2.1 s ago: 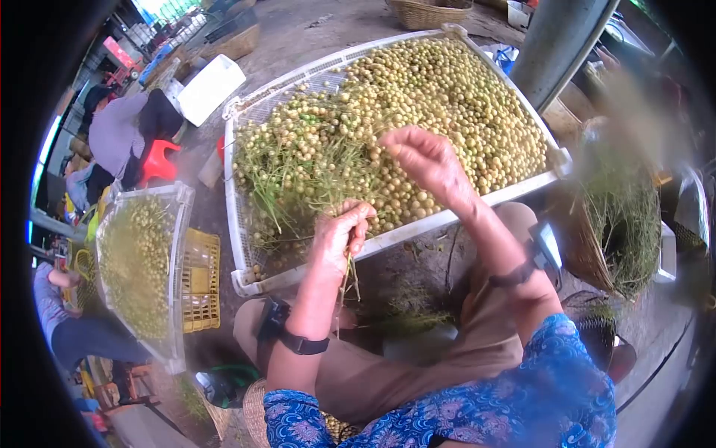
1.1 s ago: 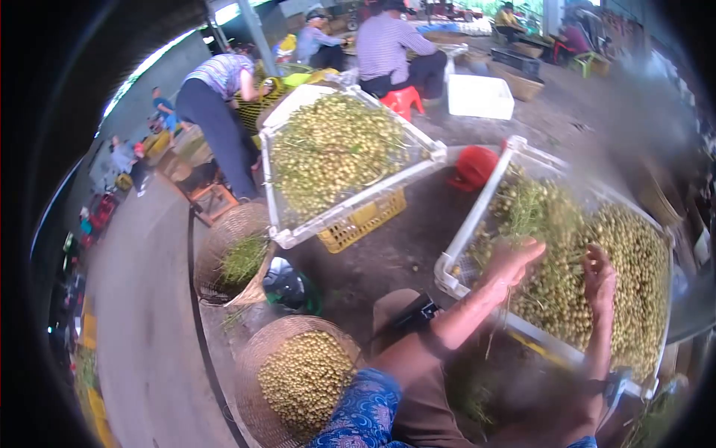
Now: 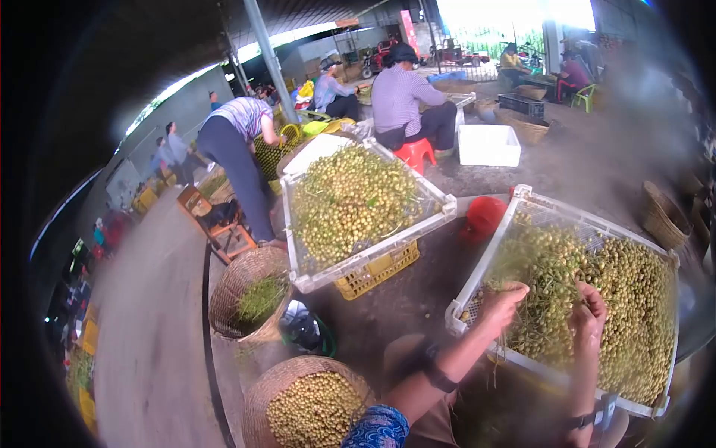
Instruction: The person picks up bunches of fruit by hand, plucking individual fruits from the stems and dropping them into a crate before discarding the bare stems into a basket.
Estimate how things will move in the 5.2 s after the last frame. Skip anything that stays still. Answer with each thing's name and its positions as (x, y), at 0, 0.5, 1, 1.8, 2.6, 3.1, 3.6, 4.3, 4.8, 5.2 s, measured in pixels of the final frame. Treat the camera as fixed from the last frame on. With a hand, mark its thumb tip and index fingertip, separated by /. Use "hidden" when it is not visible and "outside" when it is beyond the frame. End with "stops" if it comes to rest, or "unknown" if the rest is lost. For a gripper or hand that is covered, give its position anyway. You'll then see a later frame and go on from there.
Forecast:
bunch of thin green stems with few fruits: (515, 272) (541, 298) (551, 304) (540, 309) (552, 322) (557, 324) (571, 322) (558, 320) stops
left hand: (525, 291)/(523, 291) (551, 305)/(553, 313) (550, 308)/(554, 315) (547, 304)/(549, 310) (558, 341)/(555, 343) (544, 341)/(557, 324) (561, 341)/(556, 344) (562, 337)/(557, 342) (564, 344)/(559, 334) (557, 337)/(552, 341)
right hand: (579, 307)/(579, 287) (583, 334)/(602, 308) (539, 349)/(562, 319) (563, 355)/(554, 345) (575, 354)/(572, 353) (563, 363)/(552, 359) (581, 356)/(578, 349) (592, 341)/(585, 343) (566, 342)/(563, 348) (567, 347)/(558, 349)

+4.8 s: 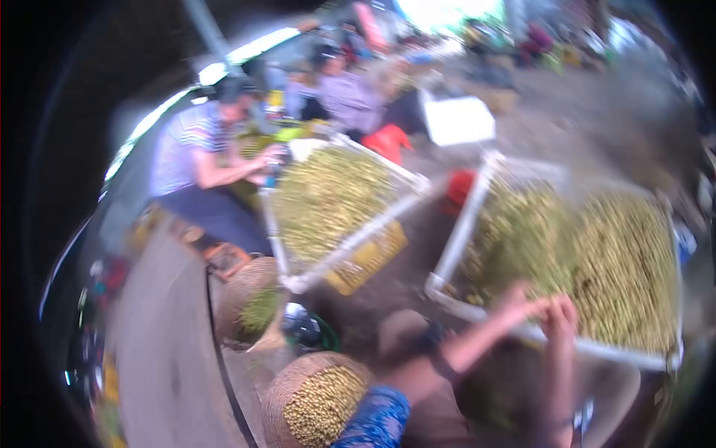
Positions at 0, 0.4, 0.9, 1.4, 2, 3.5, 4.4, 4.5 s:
left hand: (547, 302)/(541, 293) (537, 295)/(534, 301) (537, 302)/(533, 308) (540, 302)/(535, 298) (541, 297)/(534, 294) (543, 299)/(537, 304) stops
right hand: (552, 300)/(550, 306) (555, 305)/(546, 308) (554, 312)/(552, 310) (554, 307)/(555, 312) (558, 304)/(552, 303) (567, 302)/(553, 300) (581, 298)/(570, 296) (578, 298)/(569, 294)

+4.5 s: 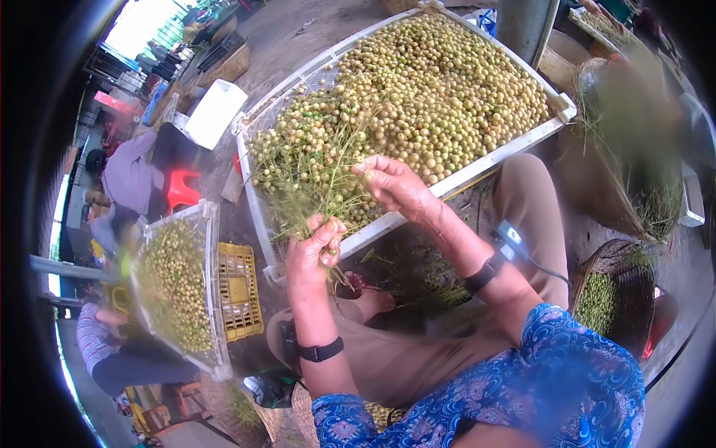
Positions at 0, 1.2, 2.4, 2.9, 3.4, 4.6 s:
bunch of thin green stems with few fruits: (317, 199) (324, 199) (325, 203) (326, 201) (321, 202) (327, 190)
left hand: (332, 222)/(333, 225) (342, 227)/(336, 230) (343, 227)/(347, 233) (342, 221)/(346, 227) (343, 227)/(348, 231) (326, 205)/(333, 207)
right hand: (368, 171)/(358, 174) (384, 168)/(373, 169) (382, 169)/(372, 174) (398, 159)/(384, 169) (358, 201)/(343, 202) (336, 230)/(334, 225)

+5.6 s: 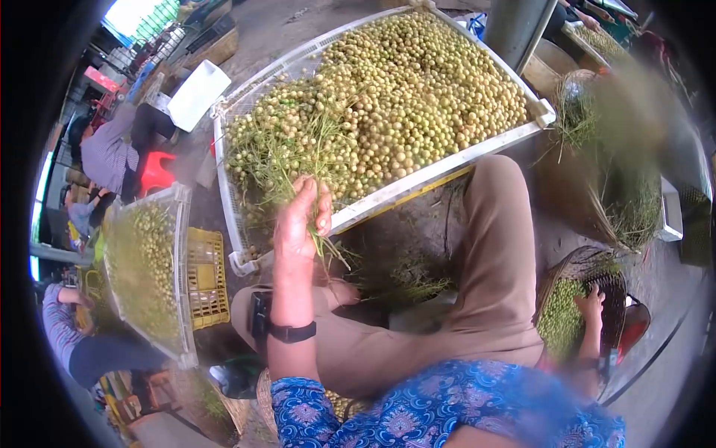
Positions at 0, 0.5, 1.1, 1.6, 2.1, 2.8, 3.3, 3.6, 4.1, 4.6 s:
bunch of thin green stems with few fruits: (298, 170) (310, 176) (293, 170) (302, 169) (317, 176) (302, 178) (313, 180) (314, 182) (303, 179) (302, 167)
left hand: (310, 178)/(321, 185) (315, 197)/(331, 188) (305, 181)/(316, 182) (307, 181)/(319, 181) (338, 190)/(347, 192) (319, 191)/(327, 192) (334, 194)/(343, 200) (336, 195)/(343, 199) (320, 189)/(327, 191) (306, 185)/(314, 188)
right hand: (585, 296)/(598, 287) (390, 195)/(381, 162) (363, 176)/(357, 179) (380, 158)/(363, 165) (400, 143)/(402, 150) (407, 140)/(396, 151) (393, 137)/(369, 145) (401, 135)/(389, 144) (354, 177)/(356, 180) (411, 145)/(393, 140)

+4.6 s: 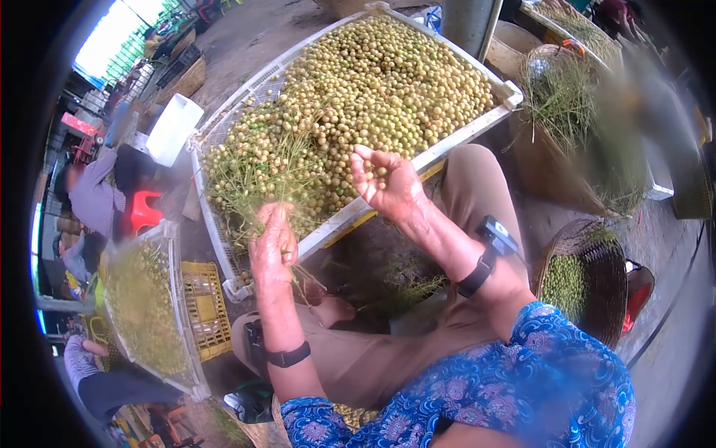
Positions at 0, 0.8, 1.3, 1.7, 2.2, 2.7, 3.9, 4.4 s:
bunch of thin green stems with few fruits: (272, 190) (290, 207) (336, 217) (347, 217) (290, 200) (274, 202) hidden hidden
left hand: (278, 207)/(287, 208) (304, 216)/(299, 205) (332, 229)/(324, 205) (338, 226)/(334, 207) (308, 208)/(307, 207) (295, 218)/(298, 219) (392, 311)/(399, 273) (313, 229)/(316, 220)
right hand: (376, 151)/(358, 149) (346, 179)/(315, 205) (341, 192)/(326, 201) (345, 189)/(333, 200) (320, 205)/(320, 211) (362, 119)/(358, 122) (540, 186)/(535, 184) (529, 188)/(530, 179)

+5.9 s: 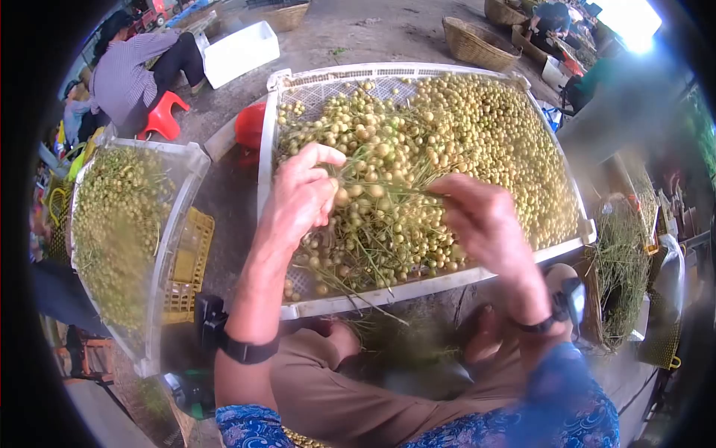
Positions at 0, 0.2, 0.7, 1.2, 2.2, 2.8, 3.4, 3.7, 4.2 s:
bunch of stems laden with yellow fruits: (371, 179) (393, 184) (400, 201) (462, 242) (405, 228) (398, 232) (370, 219) (384, 220) (400, 241)
left hand: (330, 186)/(341, 166) (330, 185)/(332, 167) (419, 281)/(415, 277) (430, 309)/(432, 310) (419, 244)/(427, 245) (399, 263)/(408, 265) (375, 273)/(348, 255) (366, 283)/(349, 260) (378, 273)/(373, 276)
right hand: (452, 207)/(437, 193) (518, 206)/(500, 193) (438, 256)/(433, 250) (504, 281)/(494, 270) (454, 333)/(437, 326) (471, 284)/(472, 280) (444, 269)/(433, 260) (451, 282)/(441, 283) (487, 238)/(478, 243)

